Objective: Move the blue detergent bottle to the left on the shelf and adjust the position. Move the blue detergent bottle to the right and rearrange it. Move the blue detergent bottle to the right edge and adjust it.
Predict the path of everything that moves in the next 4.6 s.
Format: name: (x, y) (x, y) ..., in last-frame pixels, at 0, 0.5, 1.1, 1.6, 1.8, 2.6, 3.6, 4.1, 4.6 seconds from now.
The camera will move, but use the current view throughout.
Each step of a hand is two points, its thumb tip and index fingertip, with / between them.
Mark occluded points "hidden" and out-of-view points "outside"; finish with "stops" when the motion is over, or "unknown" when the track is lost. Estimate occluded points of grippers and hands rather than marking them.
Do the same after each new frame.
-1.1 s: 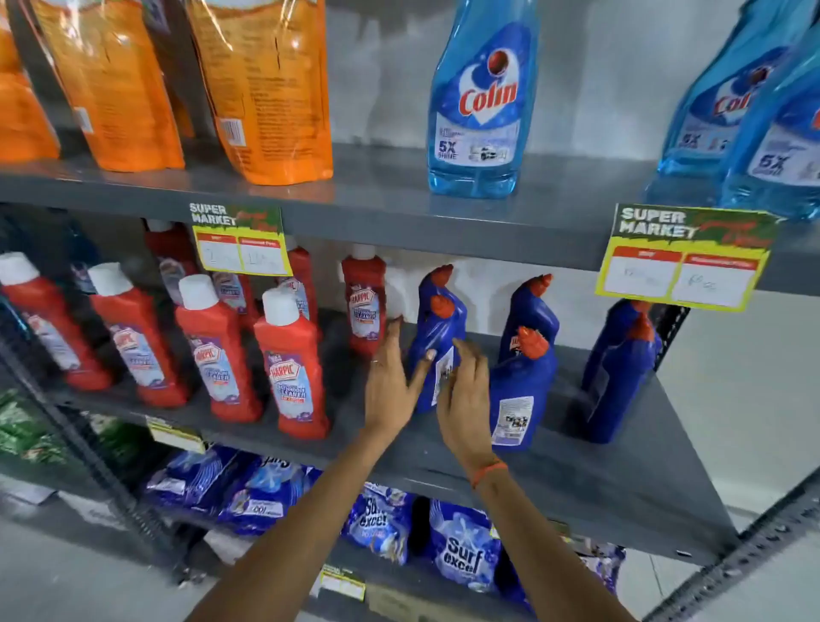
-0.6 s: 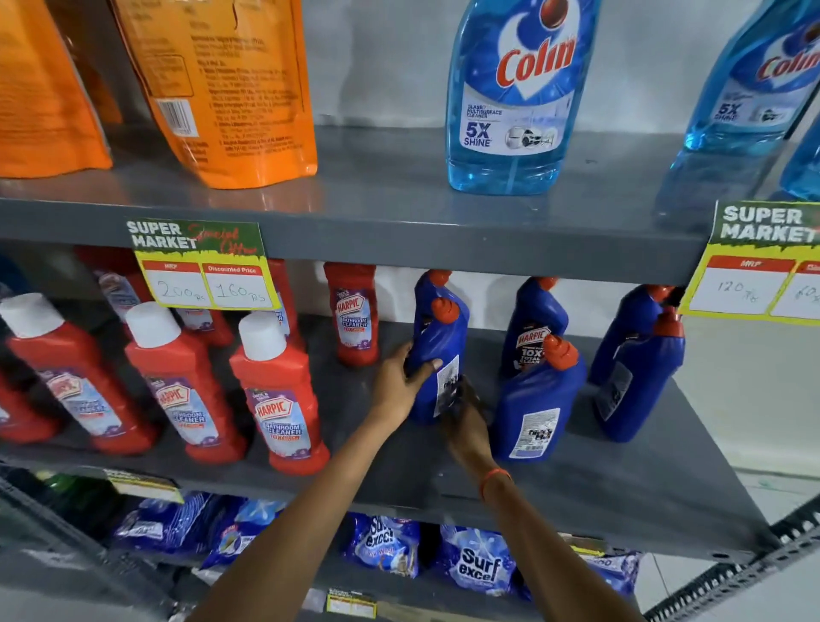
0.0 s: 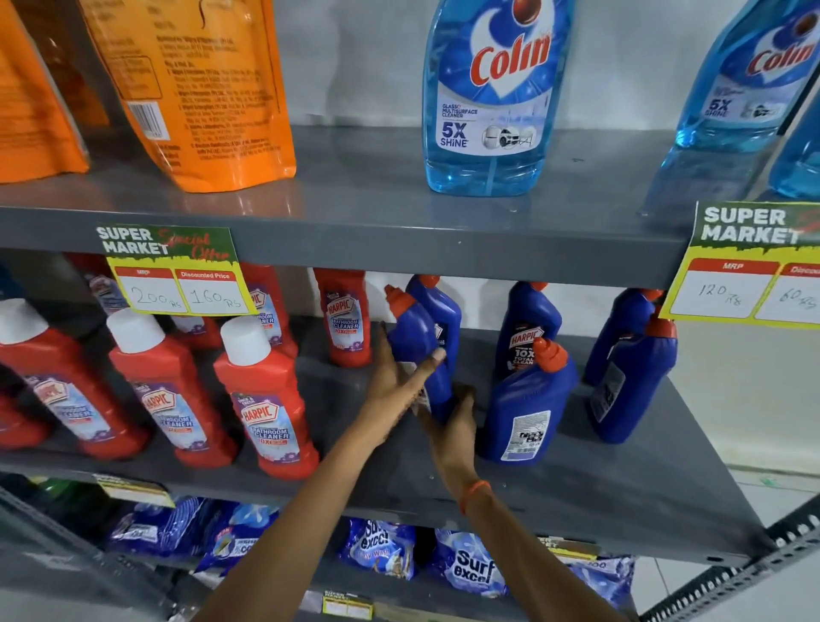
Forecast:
blue Harpic bottle with red cap: (420, 351) (414, 374) stops
blue Harpic bottle with red cap: (529, 404) (529, 404) (529, 404) (530, 404) (534, 392) stops
blue Harpic bottle with red cap: (632, 381) (632, 381) (632, 381) (632, 381) (632, 381) (632, 381) (636, 371) (654, 383) (666, 398)
left hand: (436, 352)/(415, 332) (424, 372)/(415, 344) (439, 366)/(400, 315) (524, 410)/(507, 380) (529, 398)/(525, 374) (549, 390)/(538, 364) (656, 400)/(632, 342) (680, 377)/(659, 341) (679, 358)/(671, 353)
right hand: (421, 413)/(438, 394) (414, 420)/(436, 380) (452, 411)/(475, 370) (505, 448)/(544, 414) (518, 450)/(539, 417) (530, 445)/(557, 405) (611, 407)/(636, 390) (649, 411)/(674, 383) (655, 437)/(667, 398)

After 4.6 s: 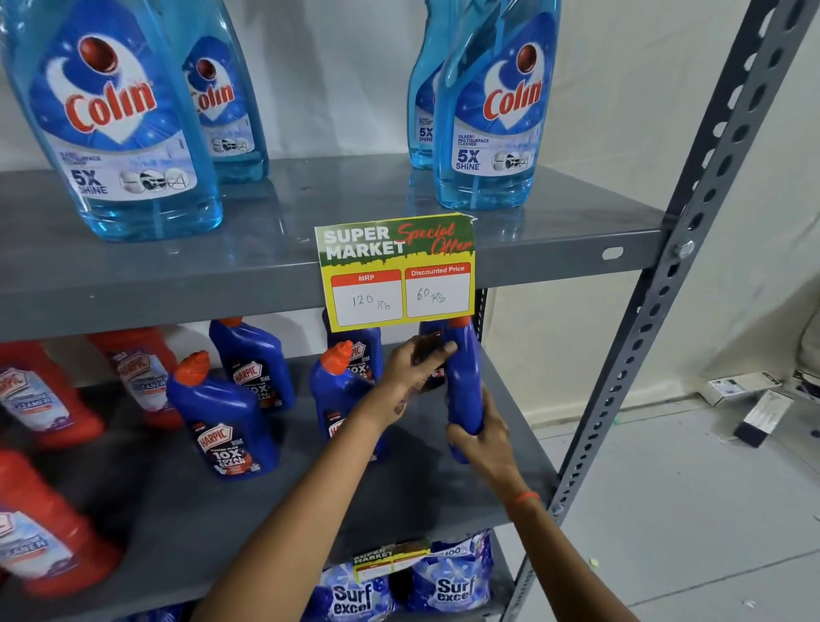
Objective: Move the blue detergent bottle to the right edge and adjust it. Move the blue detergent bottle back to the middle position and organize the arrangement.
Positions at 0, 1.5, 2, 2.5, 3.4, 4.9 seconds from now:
blue Harpic bottle with red cap: (343, 400) (343, 400) (343, 400) (343, 400) (354, 418) (373, 456)
blue Harpic bottle with red cap: (463, 385) (490, 426) (493, 427) (495, 432) (491, 437) (491, 437)
left hand: (455, 349)/(453, 345) (482, 476)/(469, 444) (486, 483)/(470, 451) (472, 489)/(454, 440) (345, 467)/(333, 438) (222, 466)/(216, 440)
right hand: (449, 424)/(461, 384) (516, 475)/(503, 451) (515, 486)/(509, 453) (511, 480)/(530, 444) (383, 474)/(388, 439) (240, 463)/(252, 416)

